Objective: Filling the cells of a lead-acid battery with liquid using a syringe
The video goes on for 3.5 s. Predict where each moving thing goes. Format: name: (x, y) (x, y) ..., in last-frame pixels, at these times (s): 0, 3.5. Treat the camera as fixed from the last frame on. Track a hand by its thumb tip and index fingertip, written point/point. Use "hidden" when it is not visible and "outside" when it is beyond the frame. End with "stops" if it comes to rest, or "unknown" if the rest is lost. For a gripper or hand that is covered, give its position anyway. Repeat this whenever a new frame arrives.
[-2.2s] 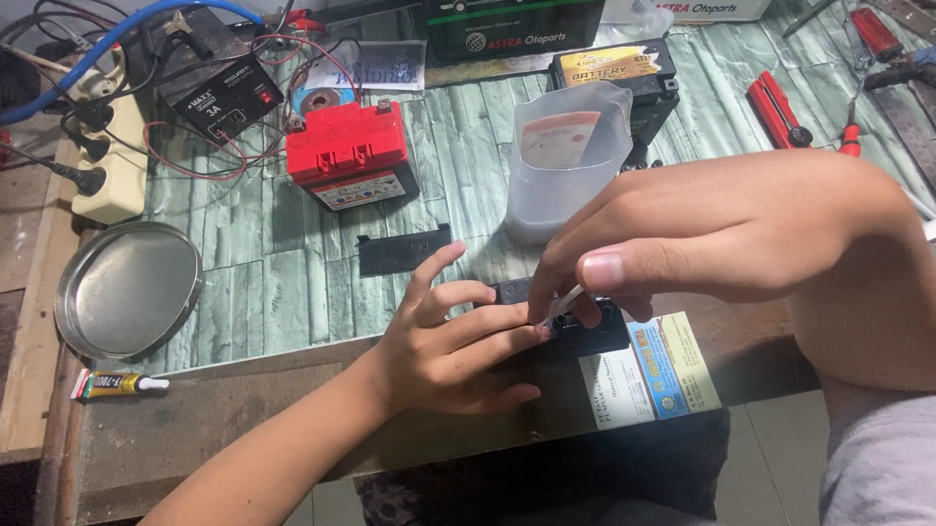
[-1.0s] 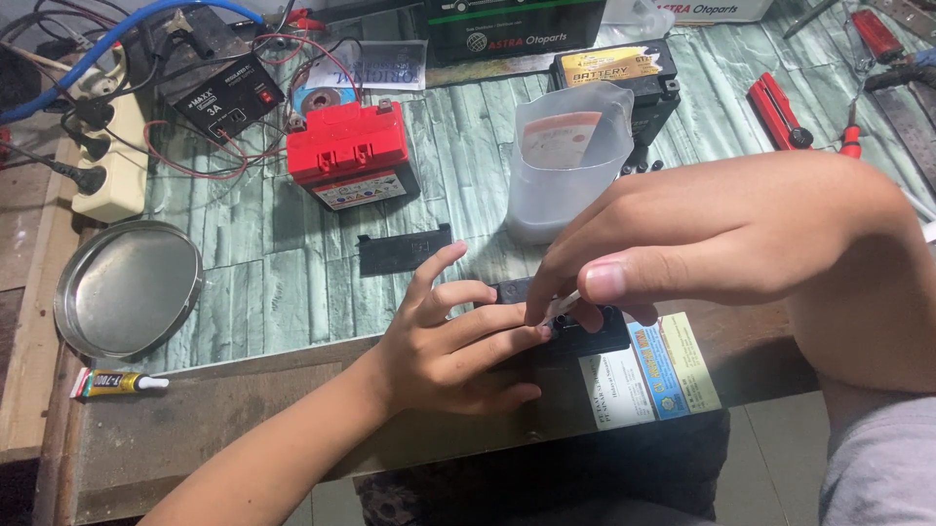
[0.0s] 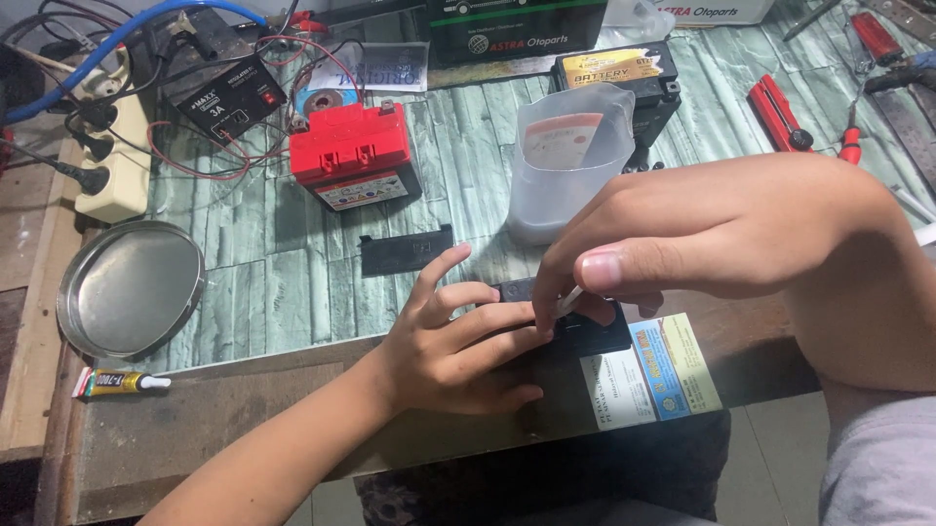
small clear syringe with white plunger: (567, 301) (675, 125)
left hand: (543, 388)/(545, 331) (488, 400)/(531, 269)
right hand: (579, 276)/(553, 338) (737, 116)/(689, 123)

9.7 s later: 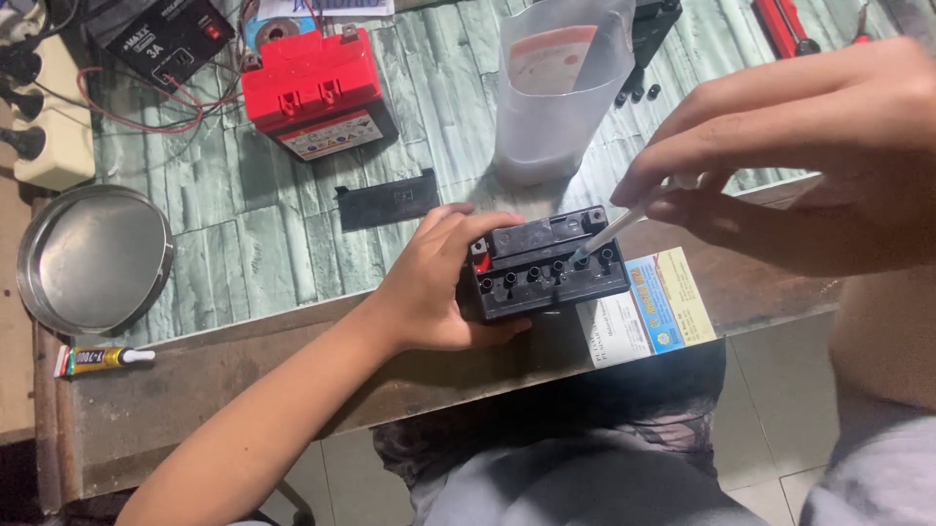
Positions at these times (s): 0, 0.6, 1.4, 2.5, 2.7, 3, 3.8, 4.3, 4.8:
small clear syringe with white plunger: (622, 224) (576, 187) (618, 186) (595, 248) (593, 244) (595, 253) (603, 232) (593, 246) (589, 251)
left hand: (522, 331)/(513, 227) (517, 334)/(507, 231) (520, 333)/(509, 228) (553, 288)/(556, 244) (568, 262)/(572, 239) (571, 265)/(571, 240) (567, 260)/(562, 246) (566, 258)/(561, 242) (561, 257)/(553, 247)
right hand: (642, 206)/(624, 198) (613, 141)/(573, 115) (668, 151)/(632, 126) (614, 259)/(569, 235) (618, 251)/(572, 231) (617, 257)/(574, 233) (581, 236)/(580, 213) (561, 246)/(567, 227) (557, 247)/(563, 231)

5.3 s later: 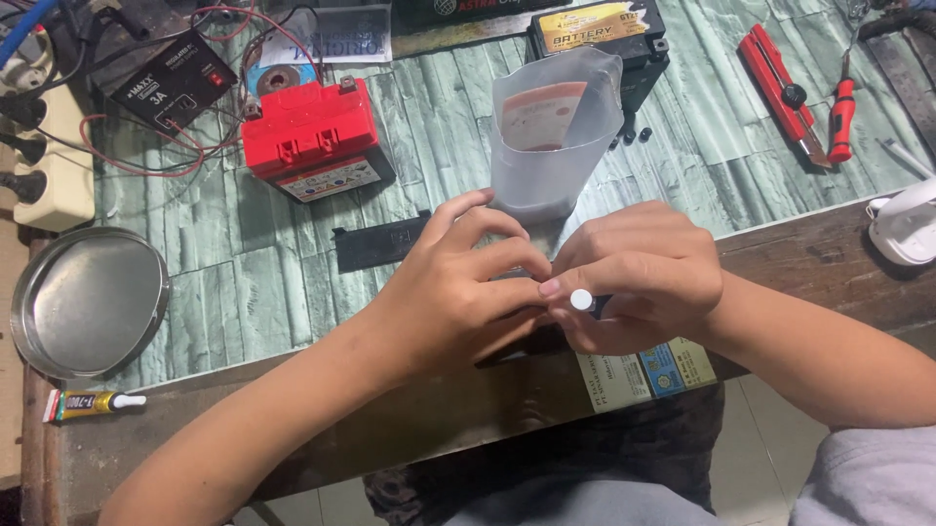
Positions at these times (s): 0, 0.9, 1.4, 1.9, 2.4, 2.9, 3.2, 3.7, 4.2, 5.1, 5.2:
small clear syringe with white plunger: (576, 301) (579, 300) (632, 296) (577, 292) (572, 287) (572, 286) (575, 292) (711, 258) (796, 24) (737, 62) (728, 67)
left hand: (555, 302)/(538, 296) (554, 306)/(544, 294) (566, 315)/(557, 302) (558, 356)/(539, 303) (552, 377)/(551, 299) (542, 401)/(544, 302) (543, 394)/(556, 302) stops
right hand: (547, 297)/(544, 283) (571, 295)/(548, 290) (677, 279)/(640, 266) (547, 317)/(542, 292) (692, 192)/(584, 260) (632, 212)/(567, 246) (673, 273)/(542, 302) (716, 283)/(640, 314) (899, 75)/(899, 6) outside/(792, 72) outside/(791, 80)

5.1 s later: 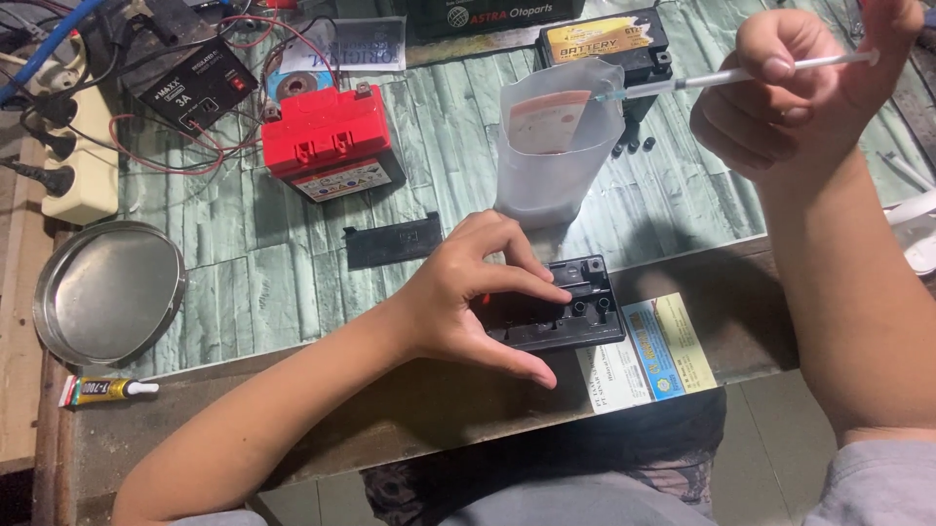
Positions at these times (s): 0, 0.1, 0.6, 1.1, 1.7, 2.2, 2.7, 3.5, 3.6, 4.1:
small clear syringe with white plunger: (731, 76) (723, 81) (711, 74) (771, 14) (643, 177) (600, 242) (597, 242) (547, 305) (547, 310) (543, 319)
left hand: (544, 389)/(564, 302) (545, 389)/(564, 301) (547, 386)/(563, 300) (545, 386)/(563, 302) (544, 385)/(531, 262) (543, 388)/(539, 258) (546, 388)/(544, 287) (546, 387)/(543, 291) (546, 385)/(541, 292) (547, 386)/(538, 298)
right hand: (899, 4)/(783, 86) (860, 8)/(782, 93) (873, 32)/(798, 84) (891, 0)/(861, 23) (684, 124)/(716, 80) (627, 208)/(625, 163) (620, 193)/(631, 173) (555, 312)/(553, 287) (554, 316)/(552, 292) (545, 327)/(546, 303)

